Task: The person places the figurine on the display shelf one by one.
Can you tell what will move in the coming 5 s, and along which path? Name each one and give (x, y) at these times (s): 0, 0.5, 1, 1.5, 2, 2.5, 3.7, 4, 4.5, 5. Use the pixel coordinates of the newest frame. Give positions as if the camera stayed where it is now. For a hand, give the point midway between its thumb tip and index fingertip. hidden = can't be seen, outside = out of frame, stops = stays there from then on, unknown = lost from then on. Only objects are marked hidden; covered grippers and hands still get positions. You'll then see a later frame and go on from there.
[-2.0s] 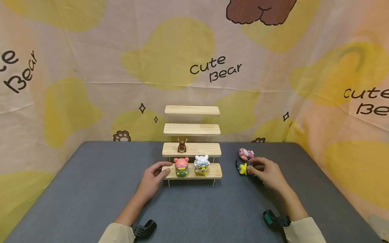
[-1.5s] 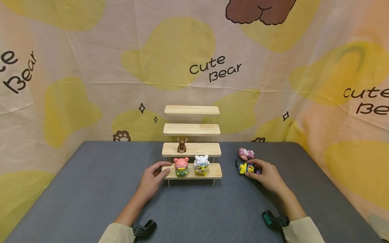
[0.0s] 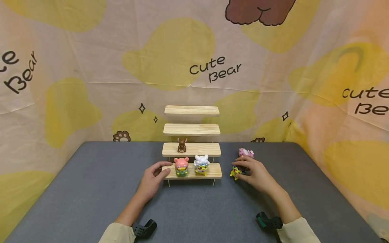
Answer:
yellow figurine with blue and black hood: (237, 172) (236, 171) (236, 170) (235, 167) (234, 163) (232, 160) (214, 133) (209, 135) (205, 141) (204, 144)
right hand: (231, 171) (230, 167) (230, 169) (231, 164) (228, 161) (228, 157) (212, 127) (207, 131) (202, 139) (200, 141)

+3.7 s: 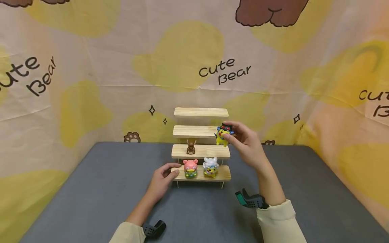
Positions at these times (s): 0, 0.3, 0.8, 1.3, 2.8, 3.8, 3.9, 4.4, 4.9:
yellow figurine with blue and black hood: (223, 135) (218, 137) (214, 143) (212, 146) stops
right hand: (221, 130) (216, 133) (211, 141) (209, 143) (227, 140) (272, 165) (273, 166) (270, 172) (267, 177)

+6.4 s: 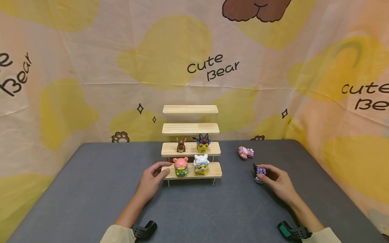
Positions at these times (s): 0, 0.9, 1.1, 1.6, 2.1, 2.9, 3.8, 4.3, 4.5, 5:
purple figurine with black ears: (260, 174) (250, 159) (244, 156) (232, 145) (218, 131) (190, 118) (182, 121) stops
right hand: (256, 171) (247, 158) (241, 154) (227, 144) (212, 129) (183, 118) (176, 120) (181, 116) (190, 114) (221, 123)

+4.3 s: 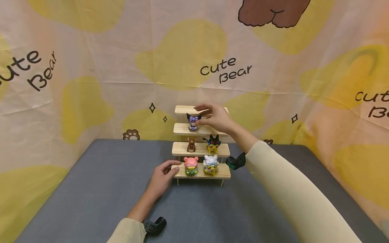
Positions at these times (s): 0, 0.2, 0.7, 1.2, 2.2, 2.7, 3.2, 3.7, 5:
right hand: (193, 117) (202, 115) (232, 125) (249, 134) (249, 153) (248, 153) stops

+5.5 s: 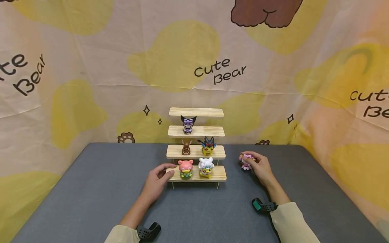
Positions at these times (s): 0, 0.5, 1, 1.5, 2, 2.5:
pink figurine with a bow: (246, 161) (246, 158) (245, 149) (235, 132) (222, 123) (213, 124)
right hand: (240, 155) (241, 152) (240, 144) (228, 127) (216, 118) (207, 120)

